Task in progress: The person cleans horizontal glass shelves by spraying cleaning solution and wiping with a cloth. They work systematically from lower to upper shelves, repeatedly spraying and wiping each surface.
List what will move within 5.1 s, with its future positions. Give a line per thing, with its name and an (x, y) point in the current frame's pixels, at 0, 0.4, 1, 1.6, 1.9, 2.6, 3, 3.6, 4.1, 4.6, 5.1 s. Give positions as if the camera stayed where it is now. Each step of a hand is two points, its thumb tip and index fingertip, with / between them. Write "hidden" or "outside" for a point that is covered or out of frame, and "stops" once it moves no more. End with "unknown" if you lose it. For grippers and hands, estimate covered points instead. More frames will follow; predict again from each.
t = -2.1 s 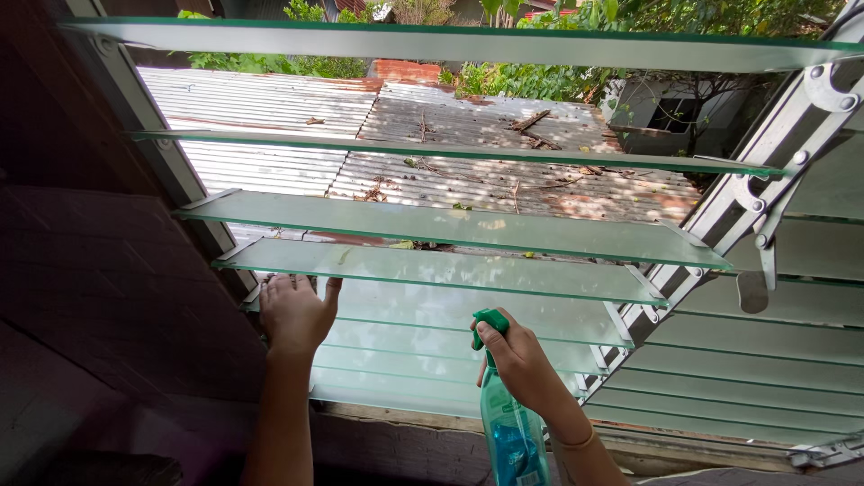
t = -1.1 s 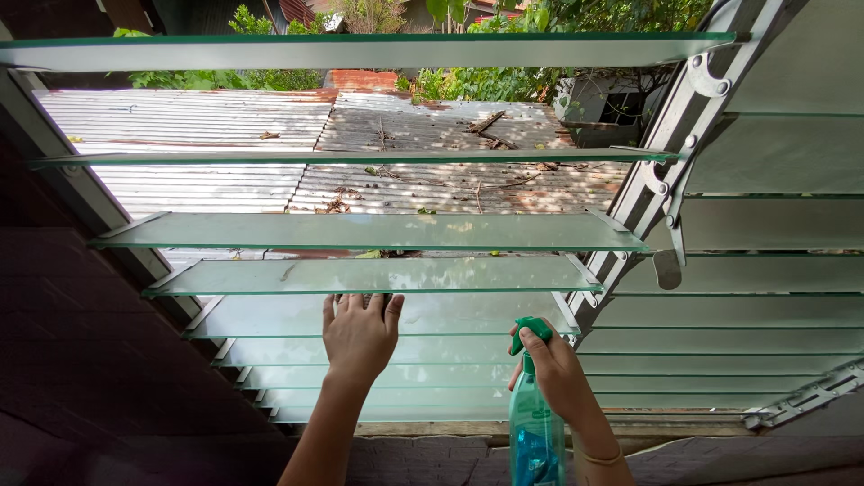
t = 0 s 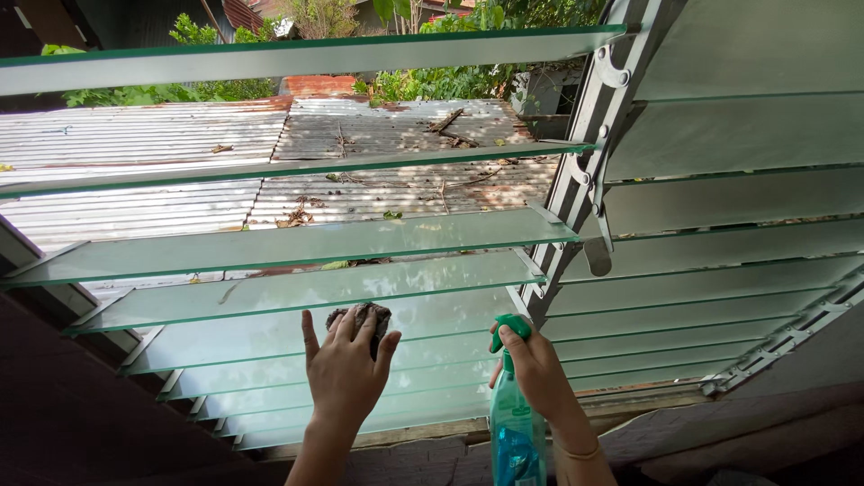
green spray bottle: (516, 412) (539, 412) (539, 413) (536, 399) (541, 402) (544, 402) (539, 401) (503, 395) (400, 385) (380, 380) (388, 387)
dark gray cleaning cloth: (362, 324) (347, 325) (419, 304) (487, 307) (485, 323) (499, 309) (490, 317) (398, 316) (323, 327) (266, 336) (248, 346)
left hand: (398, 336)/(373, 316) (383, 330)/(361, 310) (461, 319)/(433, 295) (505, 326)/(502, 305) (511, 299)/(511, 296) (514, 319)/(513, 303) (499, 328)/(503, 315) (400, 321)/(405, 309) (331, 329)/(332, 316) (258, 318)/(263, 324) (240, 312)/(239, 322)
right hand: (507, 329)/(491, 337) (526, 327)/(512, 335) (530, 329)/(514, 333) (543, 315)/(525, 318) (553, 315)/(532, 318) (551, 325)/(534, 324) (547, 322)/(530, 323) (501, 321)/(489, 324) (403, 312)/(396, 309) (377, 314)/(377, 310) (380, 315)/(381, 317)

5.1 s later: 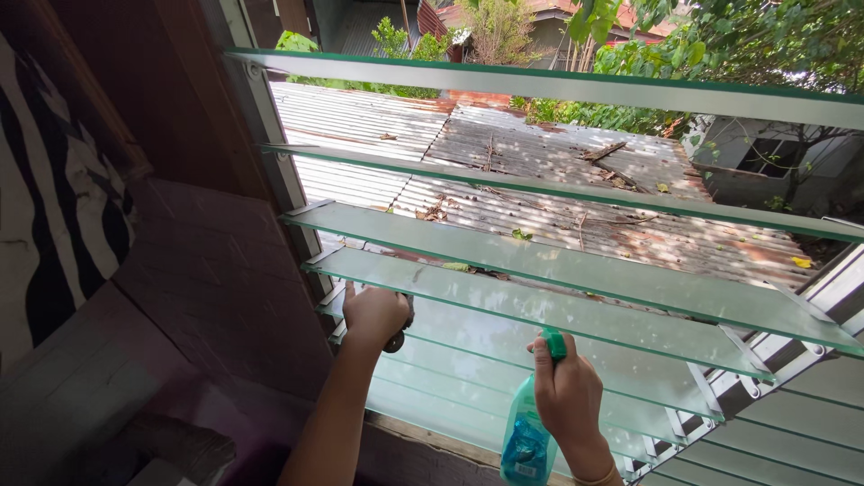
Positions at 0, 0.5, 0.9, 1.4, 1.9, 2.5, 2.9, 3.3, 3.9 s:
green spray bottle: (531, 416) (536, 418) (535, 416) (534, 414) (535, 409) (531, 403) (528, 405) (539, 409) (608, 439)
dark gray cleaning cloth: (396, 324) (369, 316) (366, 315) (367, 364) (370, 311) (367, 315) (412, 328) (461, 350) (490, 351)
left hand: (399, 292)/(392, 299) (377, 299)/(374, 294) (371, 294)/(367, 288) (358, 359)/(357, 337) (358, 297)/(365, 287) (347, 298)/(354, 287) (395, 315)/(406, 298) (438, 331)/(452, 313) (479, 333)/(495, 316)
right hand: (541, 342)/(537, 343) (544, 346)/(543, 343) (542, 345)/(542, 342) (536, 347)/(539, 342) (537, 347)/(543, 337) (532, 344)/(540, 331) (529, 346)/(536, 333) (533, 348)/(540, 336) (633, 374)/(620, 366)

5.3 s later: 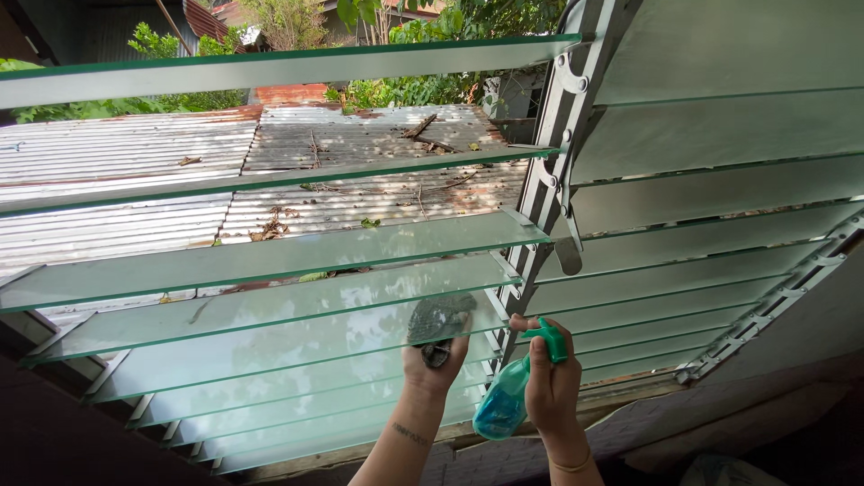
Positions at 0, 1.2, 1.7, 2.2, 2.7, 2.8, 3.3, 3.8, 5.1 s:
green spray bottle: (513, 386) (475, 394) (444, 394) (408, 393) (386, 390) (385, 388) (388, 387) (386, 387) (274, 375)
dark gray cleaning cloth: (439, 325) (439, 321) (334, 326) (266, 340) (275, 340) (272, 354) (277, 288) (240, 295) hidden
left hand: (429, 317)/(441, 303) (457, 335)/(439, 306) (358, 332)/(353, 318) (286, 336)/(283, 324) (280, 341)/(279, 336) (254, 347)/(260, 350) (323, 275)/(313, 289) (281, 287)/(277, 294) (141, 294)/(149, 314)
right hand: (542, 339)/(531, 323) (495, 347)/(484, 329) (456, 346)/(447, 327) (413, 344)/(403, 331) (388, 338)/(385, 327) (390, 339)/(387, 328) (388, 340)/(385, 327) (384, 343)/(383, 328) (243, 321)/(245, 298)

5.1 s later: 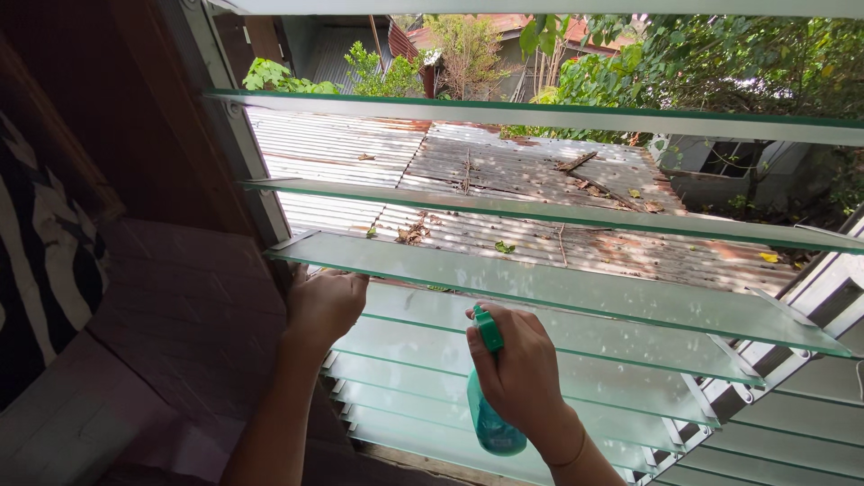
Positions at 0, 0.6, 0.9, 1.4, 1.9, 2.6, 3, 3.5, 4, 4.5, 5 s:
green spray bottle: (490, 392) (497, 387) (498, 386) (501, 391) (590, 421) (671, 449) (715, 465) (733, 477) (726, 467) (723, 480) outside
dark gray cleaning cloth: hidden (340, 280) (338, 281) (343, 279) (379, 286) (535, 317) (567, 322) (563, 335) (644, 367) (646, 361) (594, 356)
left hand: (373, 274)/(365, 289) (391, 297)/(342, 278) (386, 287)/(337, 277) (392, 271)/(353, 287) (451, 289)/(413, 280) (638, 379)/(552, 331) (690, 376)/(590, 354) (622, 347)/(624, 328) (704, 371)/(709, 359) (703, 344)/(694, 334) (618, 336)/(613, 323)
right hand: (472, 330)/(476, 309) (478, 320)/(486, 308) (477, 323)/(485, 311) (480, 326)/(488, 312) (595, 346)/(597, 331) (704, 371)/(691, 361) (742, 388)/(730, 370) (770, 410)/(749, 390) (791, 413)/(768, 387) (786, 423)/(767, 397) (780, 430)/(760, 405)

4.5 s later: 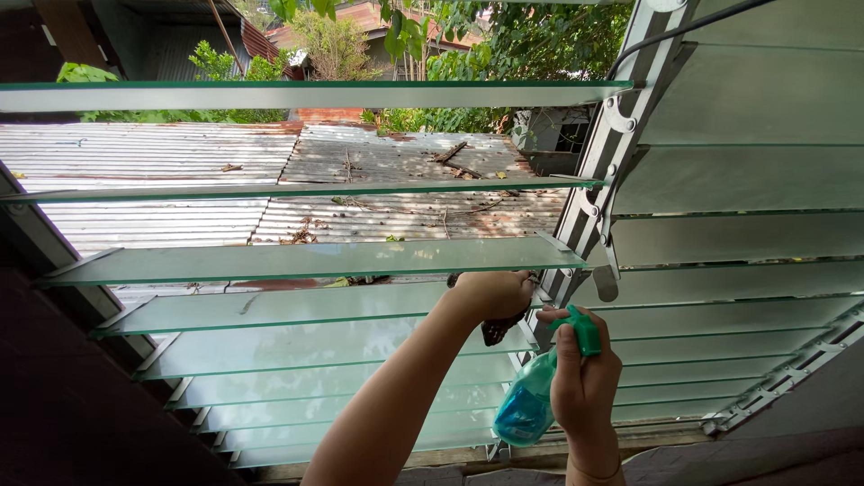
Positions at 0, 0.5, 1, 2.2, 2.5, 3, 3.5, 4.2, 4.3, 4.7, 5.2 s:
green spray bottle: (537, 385) (538, 393) (487, 377) (404, 369) (404, 360) stops
dark gray cleaning cloth: (494, 308) (450, 314) (379, 307) (223, 317) (191, 383) (254, 319) (275, 352) (281, 336) (288, 344) (295, 346) (280, 349)
left hand: (530, 282)/(527, 277) (465, 290)/(464, 282) (387, 294)/(394, 278) (218, 282)/(222, 293) (160, 386)/(166, 364) (229, 309)/(227, 298) (264, 350)/(266, 329) (273, 324)/(274, 310) (280, 339)/(279, 321) (242, 366)/(280, 326) (205, 365)/(267, 318)
right hand: (570, 326)/(560, 310) (569, 333)/(558, 318) (508, 317)/(497, 303) (404, 302)/(402, 292) (398, 310)/(398, 294) stops

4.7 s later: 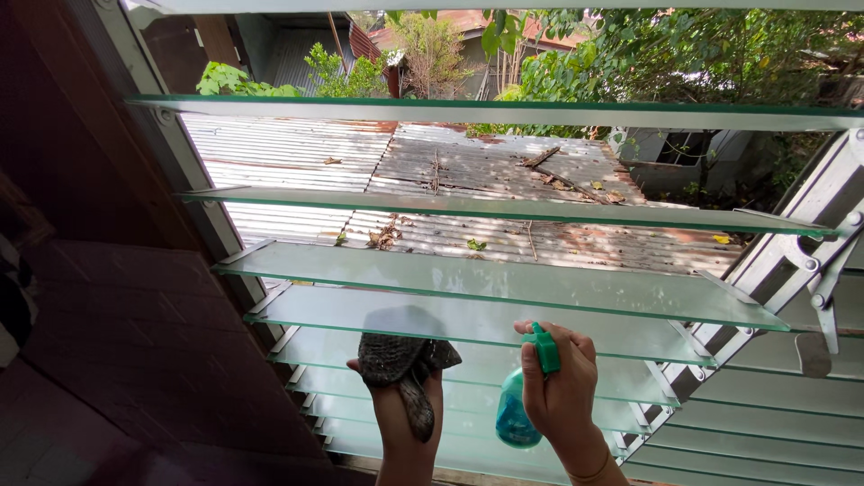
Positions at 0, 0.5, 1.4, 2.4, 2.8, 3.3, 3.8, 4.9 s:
green spray bottle: (521, 393) (522, 390) (522, 393) (524, 392) (527, 398) (610, 411) (633, 421) (746, 476)
dark gray cleaning cloth: (402, 354) (392, 356) (374, 343) (392, 341) (395, 323) (462, 354) (571, 372) (671, 382)
left hand: (354, 365)/(390, 331) (327, 361)/(382, 323) (303, 356)/(355, 303) (319, 353)/(372, 302) (333, 333)/(379, 286) (395, 356)/(449, 307) (502, 353)/(569, 329) (606, 334)/(675, 327)
right hand: (526, 341)/(526, 327) (527, 341)/(527, 326) (525, 341)/(527, 324) (529, 342)/(528, 326) (526, 344)/(524, 327) (629, 350)/(623, 332) (649, 366)/(647, 348) (800, 441)/(784, 410)

